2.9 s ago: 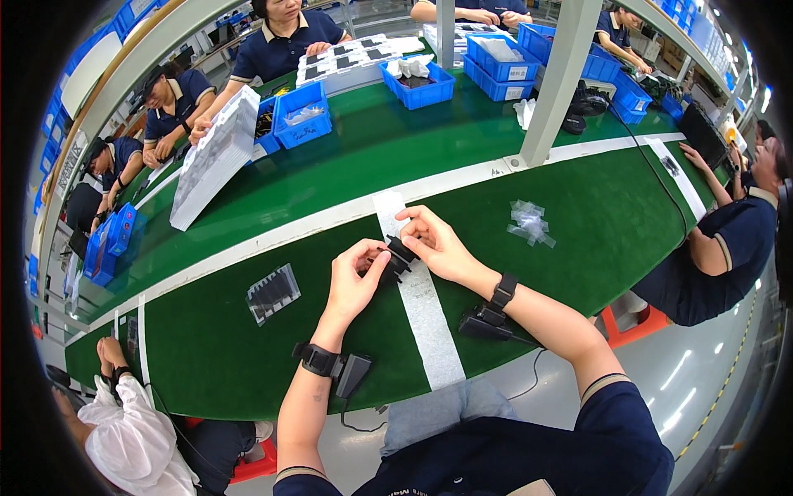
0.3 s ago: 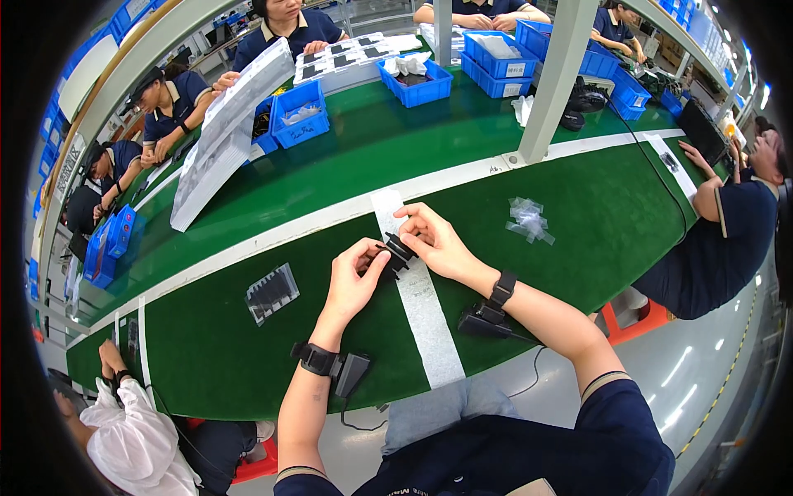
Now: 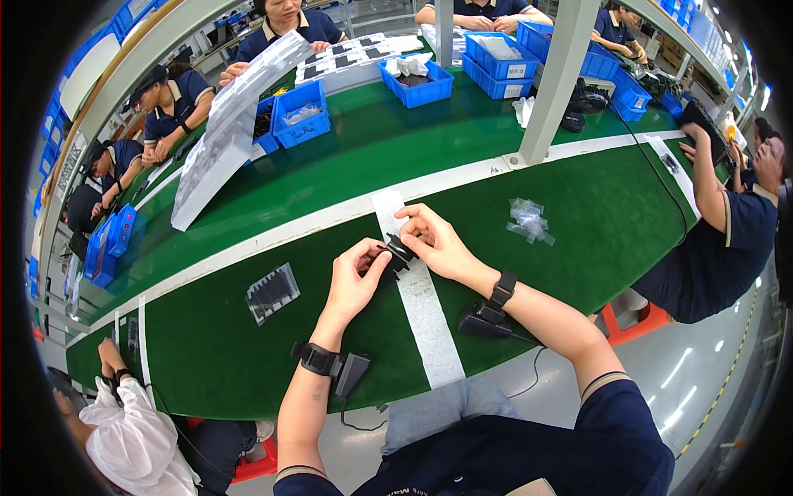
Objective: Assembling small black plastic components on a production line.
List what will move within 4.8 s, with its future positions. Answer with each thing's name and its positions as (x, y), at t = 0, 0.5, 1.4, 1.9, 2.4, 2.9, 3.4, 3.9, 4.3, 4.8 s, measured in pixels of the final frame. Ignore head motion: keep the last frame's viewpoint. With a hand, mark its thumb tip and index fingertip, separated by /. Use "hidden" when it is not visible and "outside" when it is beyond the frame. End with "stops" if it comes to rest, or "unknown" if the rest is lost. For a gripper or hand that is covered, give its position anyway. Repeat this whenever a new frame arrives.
small black plastic component: (395, 257) (396, 256) (407, 280) stops
left hand: (387, 254)/(386, 255) (386, 254)/(386, 254) (399, 272)/(388, 245) (393, 264)/(387, 253) stops

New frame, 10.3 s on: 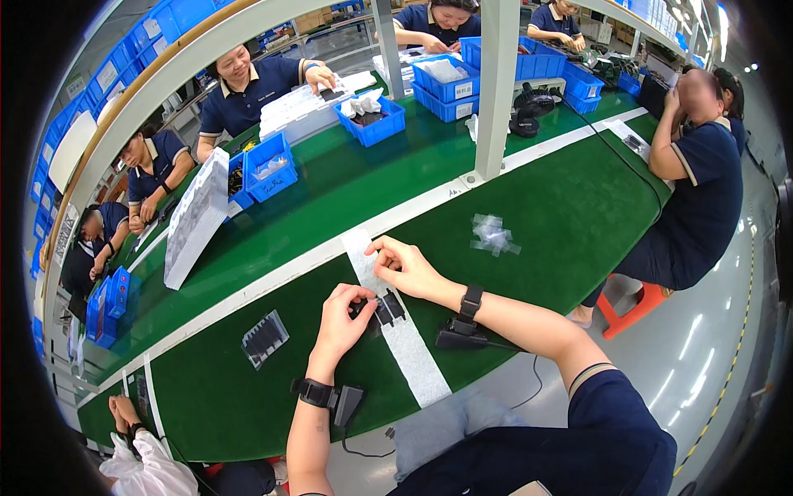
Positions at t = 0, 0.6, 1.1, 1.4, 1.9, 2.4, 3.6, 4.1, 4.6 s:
right hand: (378, 268)/(368, 252) (376, 269)/(368, 256) (377, 269)/(370, 261) stops

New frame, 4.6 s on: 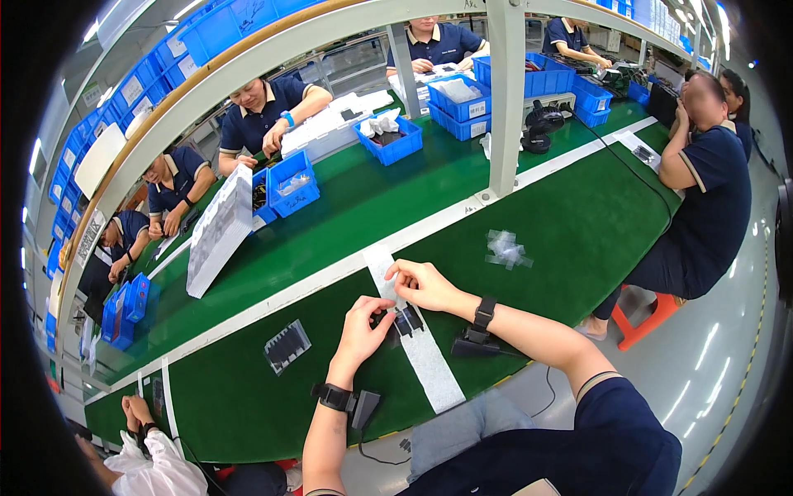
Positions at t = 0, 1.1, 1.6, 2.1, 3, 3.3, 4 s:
left hand: (393, 316)/(393, 303) (395, 315)/(394, 302) (394, 314)/(393, 302) (393, 314)/(393, 302) (384, 308)/(381, 293) (383, 290)/(376, 261) (544, 298)/(552, 278)

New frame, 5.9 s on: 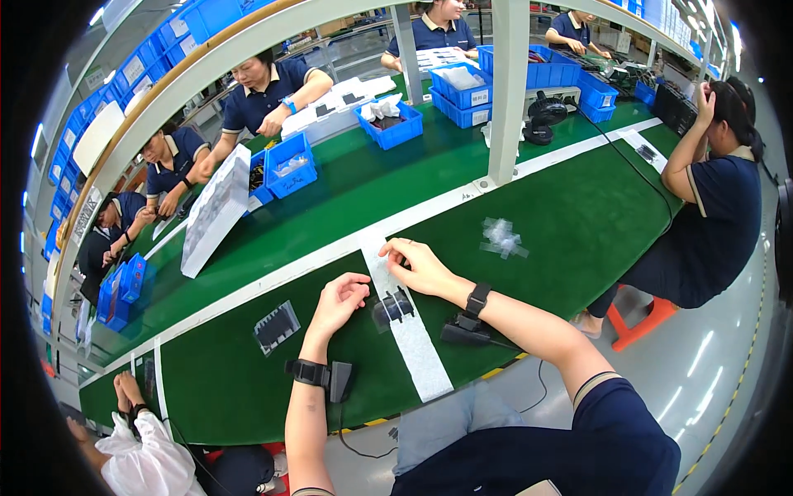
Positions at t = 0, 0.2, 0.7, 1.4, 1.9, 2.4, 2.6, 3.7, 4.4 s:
small black plastic component: (392, 309) (392, 309) (392, 309) (387, 299) (385, 299) (380, 291) (380, 293) (373, 260) (370, 259)
left hand: (366, 290)/(368, 280) (371, 291)/(372, 283) (373, 294)/(374, 286) (390, 312)/(381, 285) (388, 309)/(376, 287) (380, 301)/(365, 283) (378, 299)/(363, 278) (361, 275)/(358, 274) (368, 273)/(365, 271)
right hand: (390, 264)/(381, 254) (393, 264)/(386, 254) (396, 263)/(389, 257) (394, 265)/(388, 261) (393, 267)/(389, 262) (385, 273)/(382, 263) (384, 275)/(379, 264) (389, 260)/(382, 231) (387, 279)/(380, 249)

